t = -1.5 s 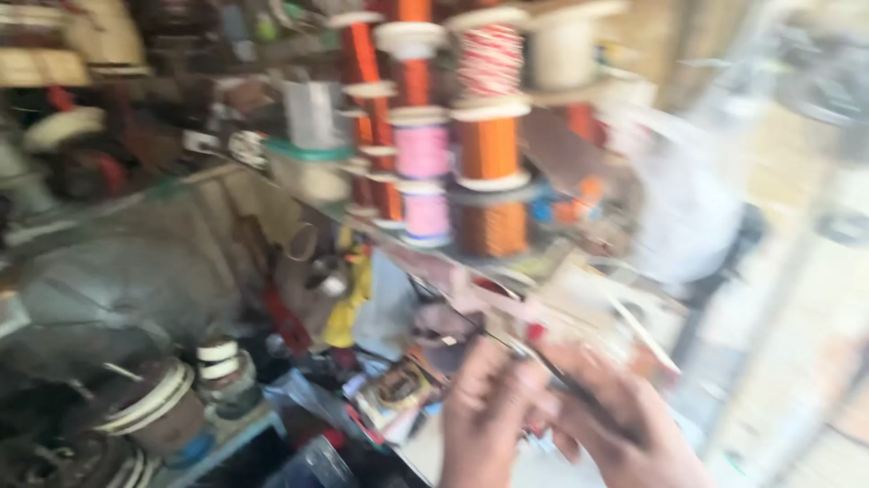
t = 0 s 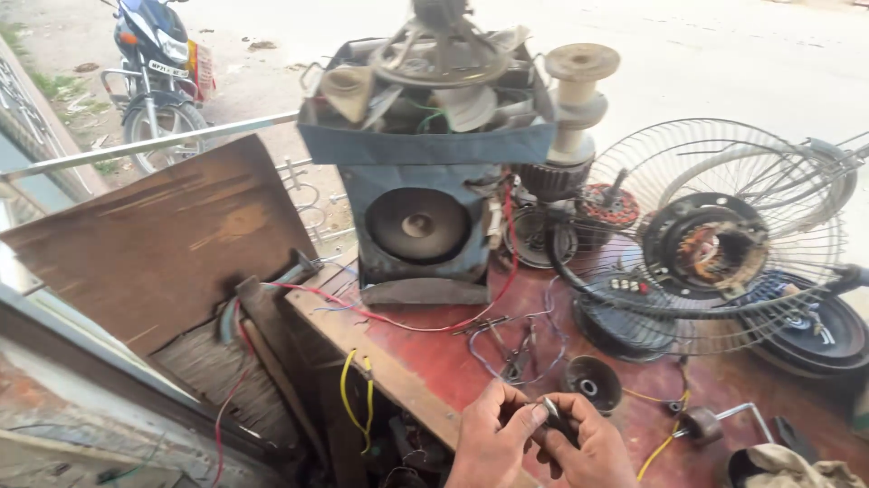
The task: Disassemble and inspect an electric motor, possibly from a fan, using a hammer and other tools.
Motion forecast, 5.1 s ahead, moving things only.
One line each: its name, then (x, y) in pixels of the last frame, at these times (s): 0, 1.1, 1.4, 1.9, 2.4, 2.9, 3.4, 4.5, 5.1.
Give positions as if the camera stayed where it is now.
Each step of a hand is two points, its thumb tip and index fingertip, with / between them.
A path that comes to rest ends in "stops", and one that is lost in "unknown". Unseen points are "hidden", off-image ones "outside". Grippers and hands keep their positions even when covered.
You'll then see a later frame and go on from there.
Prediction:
thick dark metal punch: (557, 420) (576, 428) (582, 423) (586, 422) (581, 419) stops
thin dark metal punch: (557, 426) (571, 435) (579, 429) (578, 428) (570, 426) (562, 423) stops
beige rag: (801, 472) (801, 472) (801, 472) (801, 472) outside outside outside outside outside
left hand: (539, 407)/(528, 409) (579, 405)/(579, 406) (579, 409)/(580, 386) (591, 416)/(589, 397) (655, 431)/(655, 417) outside outside outside outside
right hand: (543, 434)/(540, 405) (615, 442)/(606, 405) (615, 441)/(603, 405) (671, 471)/(667, 446) outside/(833, 456) outside outside outside outside

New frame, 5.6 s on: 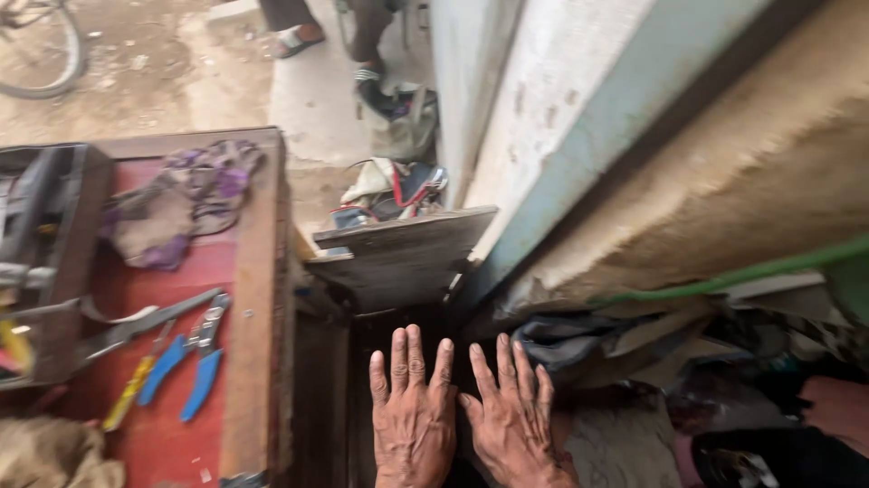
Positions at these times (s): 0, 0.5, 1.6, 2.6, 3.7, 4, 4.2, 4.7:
left hand: (451, 388)/(442, 339) (537, 405)/(551, 354) outside outside (487, 401)/(476, 363) (497, 383)/(492, 343) (503, 375)/(498, 341) (529, 359)/(515, 330)
right hand: (464, 400)/(475, 343) (550, 411)/(559, 364) outside outside (504, 411)/(500, 366) (518, 398)/(511, 352) (521, 393)/(516, 354) (531, 369)/(525, 344)

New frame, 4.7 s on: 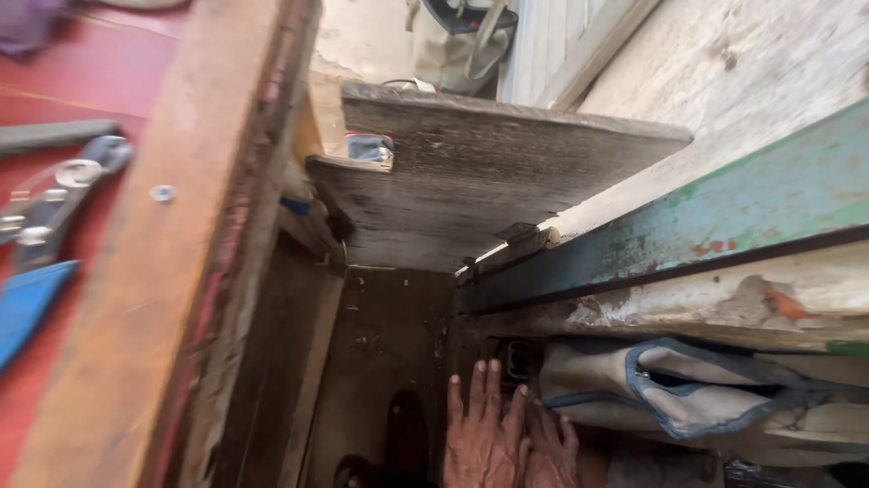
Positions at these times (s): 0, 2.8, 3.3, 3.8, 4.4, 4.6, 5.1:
left hand: (530, 441)/(522, 389) outside unknown

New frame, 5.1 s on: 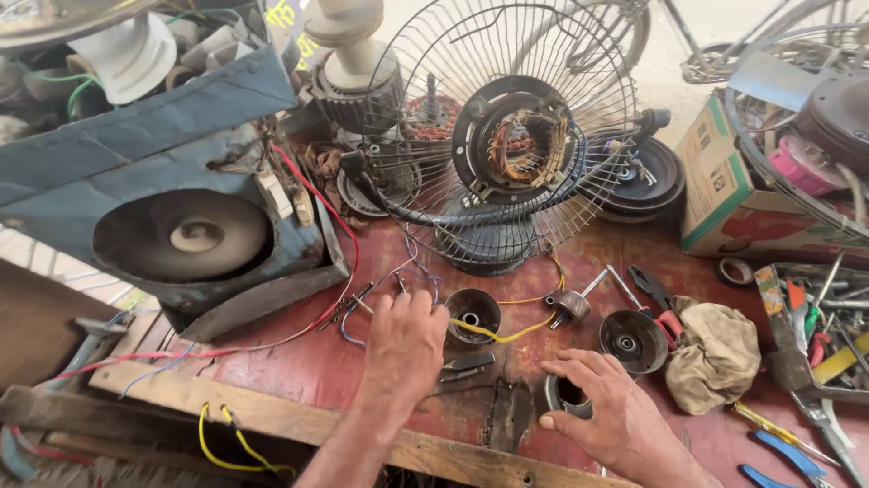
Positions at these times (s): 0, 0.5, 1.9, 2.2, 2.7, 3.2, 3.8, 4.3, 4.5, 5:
thick dark metal punch: (468, 362) (468, 362) (468, 362) (468, 362) (468, 362) (447, 348) (421, 330) (387, 319) (368, 317) (404, 326)
grey metal pipe sleeve: (566, 393) (535, 363) hidden hidden hidden hidden (442, 294) (442, 294) (442, 294) (469, 306)
round dark motor end cover: (471, 317) (466, 317) (486, 321) (480, 318) (472, 306) (472, 306) (486, 313) (432, 315) (413, 310) (443, 321)
thin yellow wire: (502, 339) (481, 342) (381, 334) stops
left hand: (434, 326)/(436, 328) (448, 303)/(437, 304) (450, 311)/(461, 307) (445, 311)/(459, 306) (427, 335)/(427, 329) (439, 356)/(431, 344) (435, 320)/(430, 320) (412, 313)/(409, 313) (383, 306)/(381, 309) (421, 314)/(419, 313)
right hand: (547, 422)/(544, 358) (521, 401)/(536, 333) (527, 321)/(515, 304) (523, 319)/(511, 304) (559, 347)/(552, 349) (529, 348)/(522, 344) (527, 318)/(521, 305) (515, 358)/(514, 339) (481, 361)/(500, 282) (478, 358)/(509, 301)

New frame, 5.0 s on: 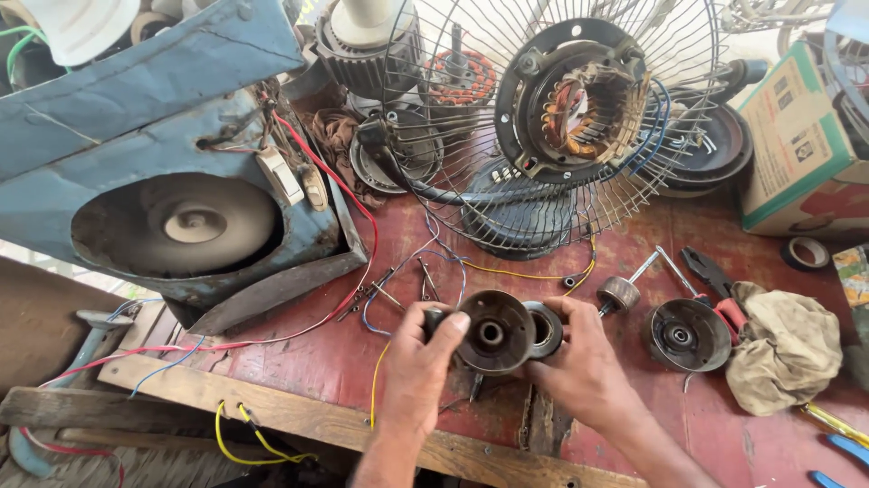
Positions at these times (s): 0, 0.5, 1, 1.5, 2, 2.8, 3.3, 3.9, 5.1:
thick dark metal punch: (434, 324) (439, 308) (527, 303) (523, 304) (527, 304) (552, 323) (549, 328) (546, 325) (542, 318)
beige rag: (785, 348) (785, 348) (785, 348) (785, 348) (785, 348) (785, 348) (791, 358) (778, 325) (823, 331)
round dark motor end cover: (492, 332) (530, 324) (535, 328) (538, 327) (539, 328) (552, 338) (567, 352) stops
left hand: (459, 318)/(455, 315) (455, 313)/(451, 298) (539, 313)/(529, 293) (542, 312)/(525, 295) (544, 311)/(527, 295) (562, 329)/(547, 317) (562, 334)/(551, 322) (558, 332)/(548, 318) (555, 326)/(542, 304)
right hand: (521, 362)/(555, 299) (560, 350)/(562, 305) (548, 368)/(553, 312) (547, 371)/(553, 313) (551, 371)/(554, 314) (558, 375)/(562, 313) (793, 370)/(810, 336) (769, 411)/(766, 370) outside

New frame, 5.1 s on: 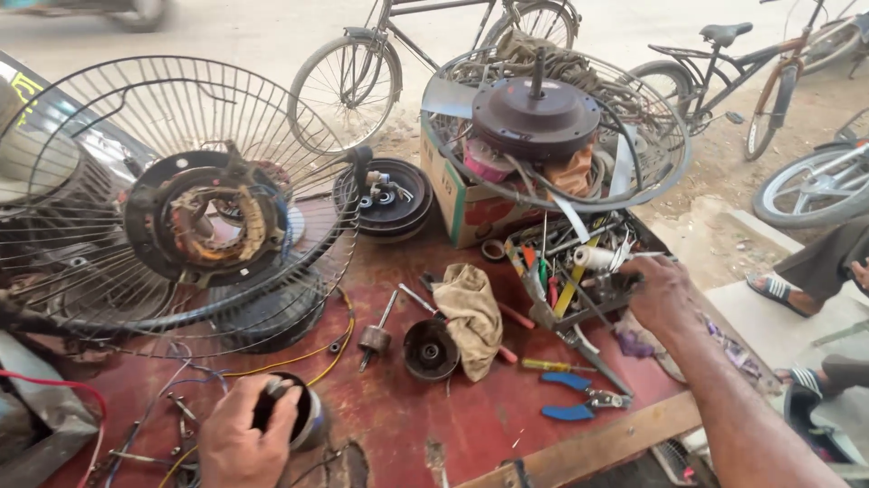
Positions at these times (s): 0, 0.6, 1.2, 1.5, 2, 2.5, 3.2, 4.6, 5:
thick dark metal punch: (270, 393) (274, 395) (279, 398) (278, 398) (279, 398) (286, 390) (285, 399) (239, 406) (241, 405)
round dark motor end cover: (285, 408) (285, 408) (285, 408) (285, 408) (285, 408) (285, 408) (285, 408) (293, 406) (266, 438)
small ball-peen hammer: (633, 278) (611, 271) (331, 362) (335, 362) (317, 349) (324, 323) (389, 283) (363, 349) (357, 350)
right hand: (641, 283)/(627, 266) (620, 276)/(624, 261) (350, 384)/(338, 344) (348, 398)/(336, 357) (339, 372)/(327, 323) (357, 380)/(344, 340) (374, 359)/(347, 317) (353, 371)/(355, 365) (333, 382)/(353, 374)

